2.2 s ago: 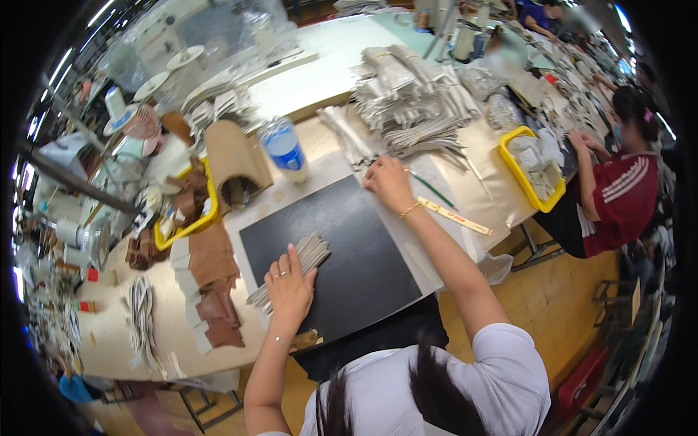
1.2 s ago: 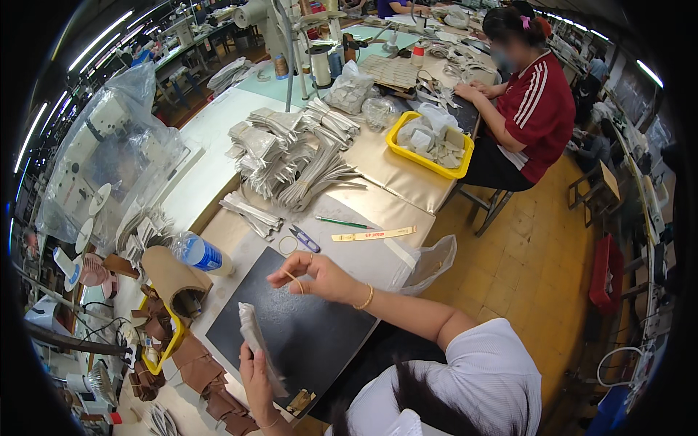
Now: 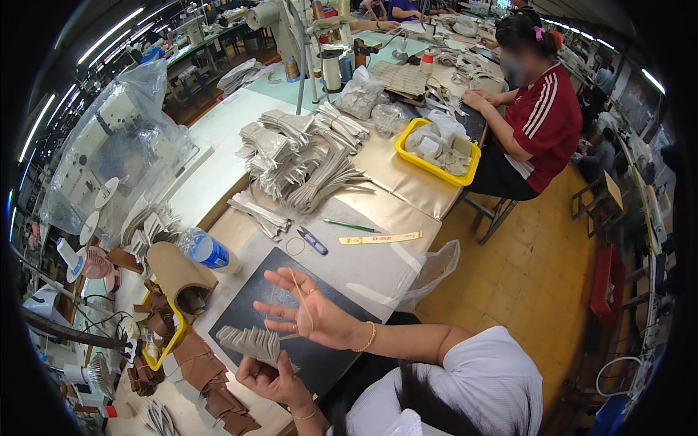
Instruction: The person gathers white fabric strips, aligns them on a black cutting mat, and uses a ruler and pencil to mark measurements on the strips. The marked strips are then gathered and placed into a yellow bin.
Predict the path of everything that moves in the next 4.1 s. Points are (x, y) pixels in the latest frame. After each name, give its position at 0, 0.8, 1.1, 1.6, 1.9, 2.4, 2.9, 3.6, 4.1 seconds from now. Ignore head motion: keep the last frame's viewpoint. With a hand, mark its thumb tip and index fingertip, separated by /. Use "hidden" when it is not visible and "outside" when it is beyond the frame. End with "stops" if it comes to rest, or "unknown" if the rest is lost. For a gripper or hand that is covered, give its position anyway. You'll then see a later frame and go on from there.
bundle of grey-white fabric strips: (252, 344) (279, 341) (293, 335) (341, 208) (315, 181) (320, 184) (321, 180) stops
bunch of loose white fabric strips: (260, 214) (260, 214) (260, 214) (260, 214) (260, 214) (260, 214) (260, 214) (249, 205) (243, 203)
left hand: (279, 353)/(248, 347) (303, 360)/(273, 342) (313, 354)/(282, 339) (320, 344)/(301, 328) (326, 341)/(315, 329) (327, 341)/(317, 330) stops
right hand: (296, 311)/(277, 270) (306, 361)/(275, 325) (308, 364)/(280, 333) (344, 236)/(337, 198) (323, 172)/(305, 163) (327, 189)/(301, 172) (320, 187)/(302, 173) (253, 218)/(251, 194) (245, 213)/(249, 201)

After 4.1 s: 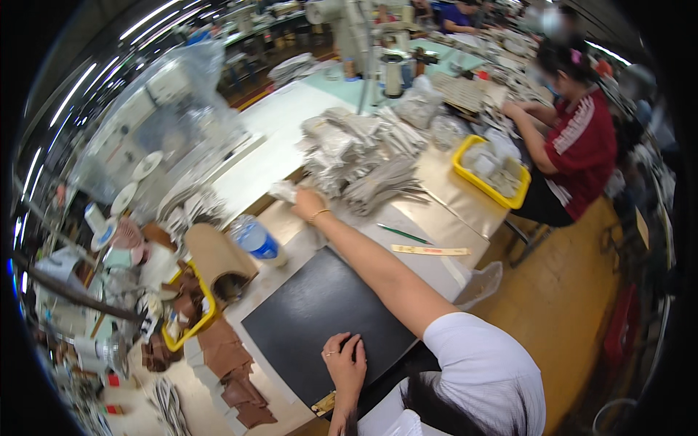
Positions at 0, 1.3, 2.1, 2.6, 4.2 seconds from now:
bunch of loose white fabric strips: (292, 196) (333, 359) (330, 366) (327, 362) (279, 398)
white fabric strip: hidden hidden (326, 283) (328, 260) (323, 264)
left hand: (361, 344)/(357, 337) (304, 343)/(316, 333) (326, 354)/(326, 345) (327, 352)/(324, 346) (286, 386)/(275, 380)
right hand: (293, 207)/(298, 195) (329, 362)/(316, 342) (345, 292)/(342, 280) (323, 255)/(322, 251) (288, 301)/(288, 290)

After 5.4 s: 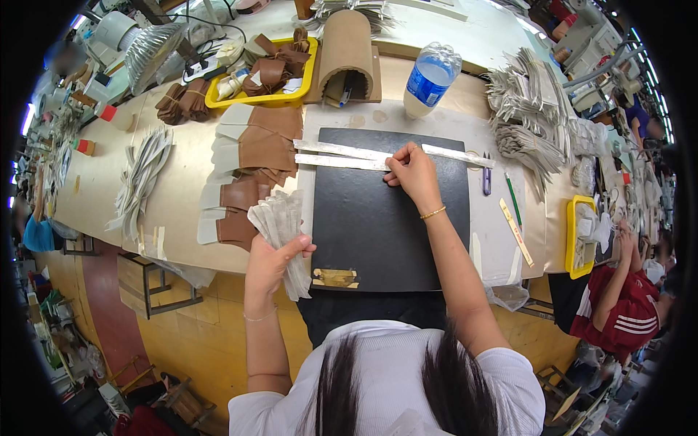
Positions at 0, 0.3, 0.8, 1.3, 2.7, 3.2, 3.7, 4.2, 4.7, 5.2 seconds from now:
bunch of loose white fabric strips: (286, 238) (296, 240) (308, 243) (317, 239) (324, 236) (258, 258) (287, 250) (321, 244) (286, 241) (271, 248)
white fabric strip: hidden hidden hidden (433, 248) (455, 165) stops
white fabric strip: hidden hidden hidden hidden (379, 239) (348, 209) (333, 172) (340, 168) stops
white fabric strip: hidden hidden hidden hidden hidden hidden hidden hidden (346, 228) (331, 181)
left hand: (307, 235)/(301, 227) (315, 240)/(308, 229) (325, 241)/(318, 228) (331, 230)/(326, 222) (335, 221)/(328, 211) (272, 247)/(264, 241) (291, 235)/(294, 228) (336, 235)/(332, 220) (289, 219)/(289, 210) (279, 237)/(277, 225)
right hand: (389, 157)/(394, 163) (383, 161)/(391, 165) (341, 202)/(350, 198) (459, 199)/(456, 200) (401, 217)/(409, 221) (366, 206)/(363, 186) (377, 169)/(379, 170) (344, 204)/(349, 192) (374, 203)/(371, 199) (376, 181)/(378, 181)

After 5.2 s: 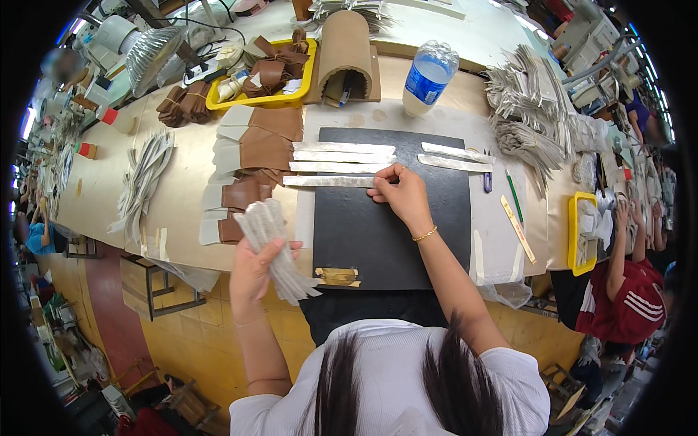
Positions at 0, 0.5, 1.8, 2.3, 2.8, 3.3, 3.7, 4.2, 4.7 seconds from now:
bunch of loose white fabric strips: (273, 249) (320, 245) (225, 254) (284, 257) (325, 254) (319, 237) (308, 236) (318, 251) (330, 257)
white fabric strip: hidden hidden (348, 224) (329, 192) (334, 190) stops
left hand: (280, 237)/(278, 225) (333, 239)/(331, 228) (217, 233)/(220, 225) (290, 244)/(289, 234) (338, 250)/(333, 226) (334, 242)/(333, 207) (326, 234)/(326, 210) (328, 246)/(325, 225) (344, 252)/(341, 235)
right hand: (377, 180)/(378, 180) (344, 217)/(343, 200) (396, 209)/(393, 207) (373, 189)/(379, 188) (353, 231)/(353, 224) (355, 220)/(360, 219) (358, 217)/(358, 214) (357, 235)/(366, 234) (363, 245)/(367, 243)

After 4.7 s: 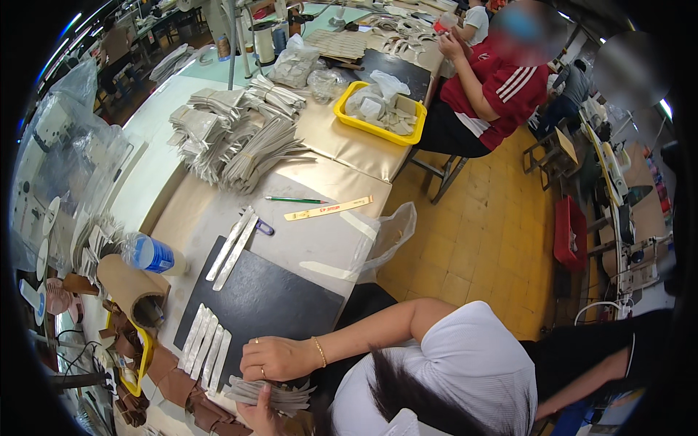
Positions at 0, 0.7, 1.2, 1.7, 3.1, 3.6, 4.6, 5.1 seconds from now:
bunch of loose white fabric strips: (265, 395) (273, 396) (275, 378) (259, 413) (271, 420) outside (270, 411) (272, 406)
left hand: (265, 385)/(254, 377) (268, 385)/(251, 376) (282, 373)/(268, 366) (245, 407)/(240, 397) (266, 418)/(262, 404) outside (265, 405)/(257, 397) (269, 398)/(264, 394)
right hand: (255, 378)/(254, 376) (261, 379)/(250, 375) (280, 361)/(273, 361) (273, 387)/(267, 391) (266, 405)/(259, 404) (258, 336)/(263, 334) (257, 388)/(242, 391) (273, 323)/(270, 312)

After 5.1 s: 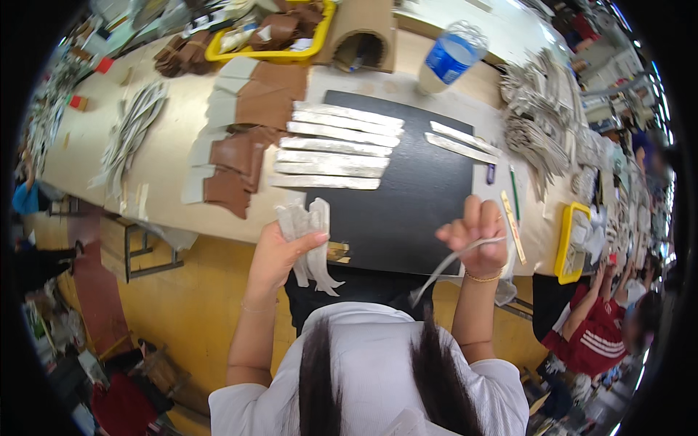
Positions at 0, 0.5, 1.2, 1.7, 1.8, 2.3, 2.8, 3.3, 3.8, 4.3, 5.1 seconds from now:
bunch of loose white fabric strips: (306, 240) (322, 236) (334, 246) (305, 234) (312, 234) (329, 235) (297, 234) (315, 237) (324, 235) (333, 235) (352, 241)
white fabric strip: (450, 259) (447, 161) (459, 159) stops
white fabric strip: hidden hidden hidden (499, 224) (503, 190) (463, 174) stops
white fabric strip: hidden hidden hidden hidden hidden hidden (504, 209) (466, 196) (475, 178) stops
left hand: (321, 235)/(316, 224) (339, 239)/(333, 230) (351, 238)/(348, 229) (321, 223)/(317, 213) (326, 226)/(322, 216) (348, 230)/(342, 221) (312, 220)/(307, 214) (330, 227)/(325, 218) (338, 226)/(332, 217) (350, 228)/(343, 219) (366, 231)/(362, 222)
right hand: (487, 246)/(486, 235) (442, 159)/(444, 155) (370, 239)/(367, 233) (515, 215)/(516, 200) (501, 190)/(503, 182) (368, 221)/(371, 207) (488, 198)/(477, 196) (449, 208)/(459, 198) (461, 190)/(468, 187) (448, 175)/(449, 167) (371, 246)/(375, 235)

